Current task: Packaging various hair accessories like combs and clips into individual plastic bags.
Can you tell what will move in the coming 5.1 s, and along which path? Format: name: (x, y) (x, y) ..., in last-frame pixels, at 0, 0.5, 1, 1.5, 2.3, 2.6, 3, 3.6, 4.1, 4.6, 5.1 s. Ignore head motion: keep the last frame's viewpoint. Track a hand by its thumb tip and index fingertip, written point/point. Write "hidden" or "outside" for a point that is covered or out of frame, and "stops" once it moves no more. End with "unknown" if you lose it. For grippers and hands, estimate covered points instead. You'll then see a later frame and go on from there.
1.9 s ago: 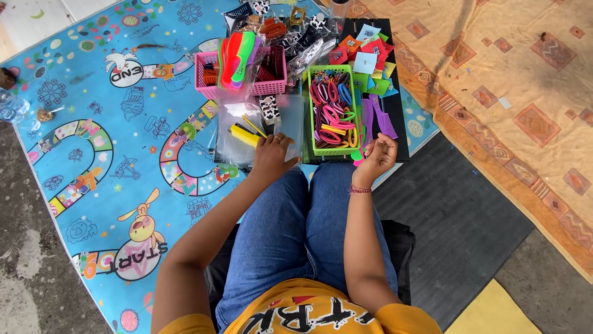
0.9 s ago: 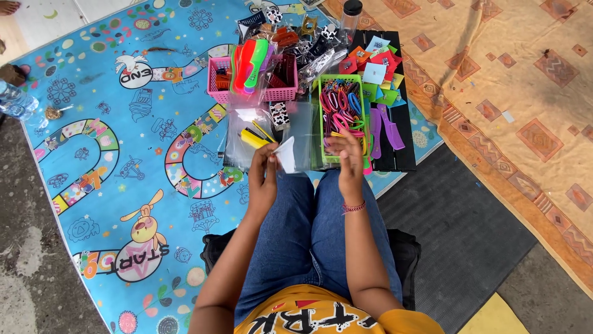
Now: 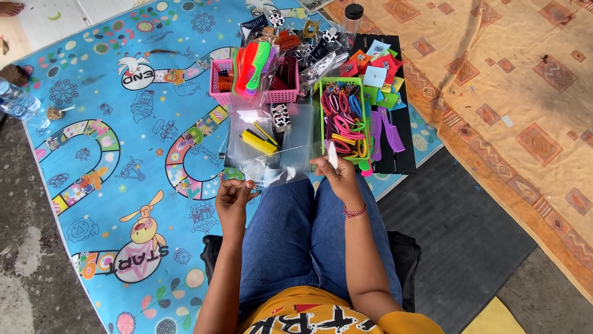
purple plastic comb: (390, 130) (390, 130) (390, 130) (390, 130) (390, 130) (392, 129) (389, 131) (392, 129) (392, 130) (405, 128) (367, 153)
clear plastic bag: (285, 168) (297, 172) (298, 178) (298, 180) (278, 179) (279, 179) (279, 181) (281, 182) (283, 182) (282, 184) (286, 188)
left hand: (246, 183)/(242, 183) (253, 192)/(261, 181) (273, 197)/(271, 181) (261, 191)/(262, 179) (250, 189)/(254, 176) (252, 190)/(255, 177) (252, 190)/(256, 178) (254, 192)/(258, 180) (255, 193)/(260, 181) (255, 192)/(261, 181) (261, 194)/(267, 182)
right hand: (318, 161)/(312, 162) (329, 153)/(324, 166) (338, 151)/(339, 164) (351, 151)/(354, 161) (383, 149)/(393, 142) (387, 147)/(396, 139) (387, 146)/(391, 142) (394, 146)/(394, 144) (403, 148)/(401, 145) (424, 151)/(421, 146) (394, 148)/(397, 142)

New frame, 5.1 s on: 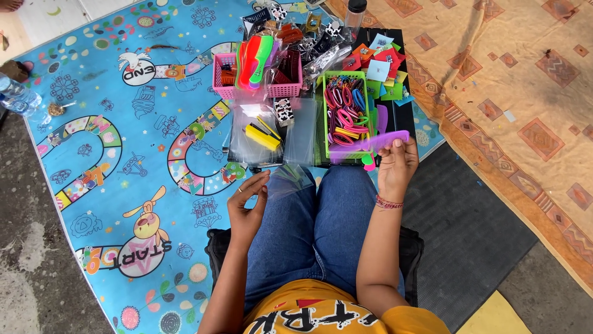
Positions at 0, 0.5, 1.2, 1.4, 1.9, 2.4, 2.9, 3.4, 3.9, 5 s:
purple plastic comb: (371, 145) (333, 184) (339, 209) (344, 200) (311, 203) (268, 205) (283, 198) (289, 188) (286, 173) (247, 174)
clear plastic bag: (289, 180) (290, 181) (289, 177) (286, 176) (279, 167) (255, 161) (247, 150) (254, 150) (265, 152) (217, 164)
left hand: (264, 186)/(270, 175) (271, 188)/(281, 176) (282, 182)/(287, 168) (275, 182)/(280, 167) (252, 192)/(244, 175) (251, 180)/(244, 165) (256, 171)/(254, 159) (260, 171)/(256, 153) (282, 179)/(284, 162) (235, 174)/(236, 157)
right hand: (397, 140)/(400, 135) (352, 181)/(361, 180) (367, 201)/(370, 195) (367, 177)/(361, 167) (332, 190)/(331, 177) (275, 216)/(277, 204) (297, 199)/(294, 197) (306, 192)/(296, 188) (297, 183)/(287, 179) (280, 187)/(273, 180)

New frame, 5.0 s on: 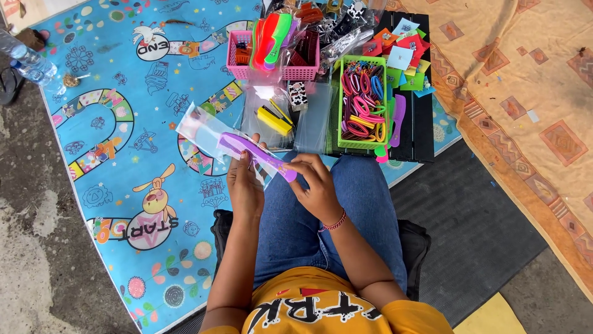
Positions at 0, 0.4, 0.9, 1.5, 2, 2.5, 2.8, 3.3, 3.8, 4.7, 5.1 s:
purple plastic comb: (258, 155) (253, 154) (252, 156) (249, 161) (248, 149) (245, 147) (252, 141) (238, 136) (267, 124) (259, 81) (270, 37)
clear plastic bag: (227, 144) (231, 147) (233, 144) (228, 141) (243, 134) (243, 136) (254, 134) (247, 139) (274, 124) (260, 90) (274, 45)
left hand: (244, 155)/(246, 138) (243, 152)/(242, 134) (241, 152)/(245, 134) (237, 157)/(240, 155) (268, 160)/(268, 159) (267, 159)/(270, 157) (273, 161)/(275, 159) (259, 155)/(260, 142) (271, 159)/(265, 146) (252, 117)/(249, 111) (262, 58)/(255, 49)
right hand: (289, 171)/(282, 164) (284, 172)/(283, 167) (277, 177)/(282, 189) (274, 182)/(286, 202) (275, 182)/(286, 190) (276, 179)/(281, 177) (275, 178)/(283, 163) (281, 172)/(277, 167) (286, 163)/(288, 162) (296, 156)/(284, 154) (311, 147)/(298, 148)

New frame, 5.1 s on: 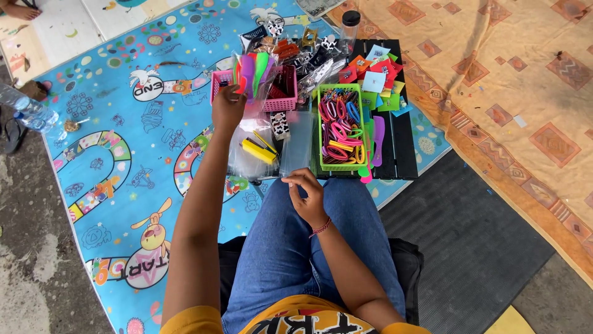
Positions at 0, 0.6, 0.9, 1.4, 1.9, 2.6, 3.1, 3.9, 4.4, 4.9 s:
clear plastic bag: (297, 142) (297, 142) (297, 142) (299, 143) (299, 152) (280, 188) (285, 184) (292, 189) (287, 187) (271, 186)
left hand: (245, 95)/(238, 87) (267, 145)/(266, 135) (301, 168)/(298, 152) (303, 171)/(298, 161) (299, 159)/(299, 158) (260, 185)/(268, 189) (255, 191)/(244, 175) (254, 197)/(260, 189) (249, 199)/(251, 181) (246, 196)/(246, 181)
right hand: (292, 179)/(279, 181) (288, 178)/(275, 181) (285, 183)/(272, 185) (303, 180)/(291, 180) (313, 179)/(302, 181) (304, 174)/(300, 170) (330, 163)/(327, 160) (337, 158)/(340, 145) (354, 154)/(360, 142) (351, 156)/(349, 144)

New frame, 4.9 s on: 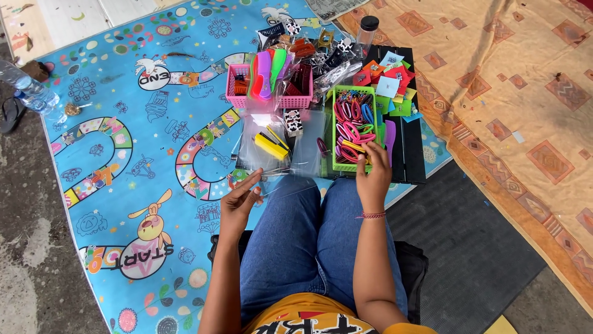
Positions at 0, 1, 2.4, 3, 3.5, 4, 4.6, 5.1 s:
clear plastic bag: (287, 178) (251, 180) (249, 180) (252, 180) (257, 179) (261, 179) (265, 176) (267, 176)
dark purple hair tie: (322, 147) (322, 147) (336, 141) hidden hidden hidden hidden hidden
left hand: (257, 188)/(258, 173) (231, 187)/(230, 173) (225, 187)/(223, 172) (231, 186)/(229, 172) (236, 187)/(235, 174) (238, 187)/(238, 173) stops
right hand: (361, 156)/(361, 143) (333, 162)/(327, 155) (335, 164)/(334, 138) (364, 156)/(357, 144) (387, 154)/(397, 155) (391, 158)/(397, 158) (396, 159)/(406, 160) (401, 159)/(405, 159)

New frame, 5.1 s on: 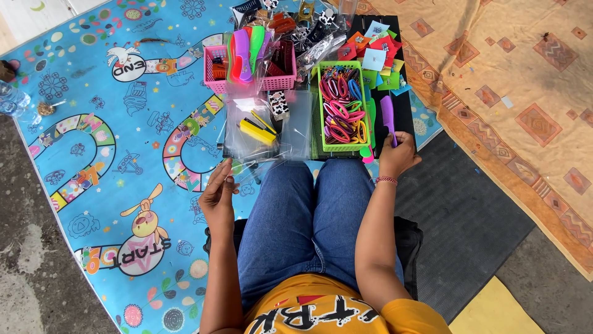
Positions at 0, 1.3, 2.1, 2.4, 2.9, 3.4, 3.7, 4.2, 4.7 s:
purple plastic comb: (389, 121) (315, 188) (298, 185) (289, 181) (291, 155) (304, 156) (299, 172) (308, 144) (263, 151)
clear plastic bag: (255, 164) (288, 132) (292, 126) (285, 129) (290, 129) (299, 154) (298, 168) (302, 151) (262, 149)
left hand: (229, 177)/(227, 164) (275, 158)/(287, 145) (289, 161)/(289, 141) (285, 159)/(281, 141) (288, 171)/(290, 156) (294, 174)/(297, 159) (283, 175)/(285, 158) (272, 165)/(289, 158) (268, 161)/(266, 153)
right hand: (390, 136)/(394, 135) (335, 205)/(335, 198) (293, 209)/(283, 206) (289, 205)/(274, 201) (290, 181)/(283, 172) (307, 175)/(310, 156) (285, 183)/(290, 151) (295, 171)/(288, 174) (315, 157)/(306, 140)

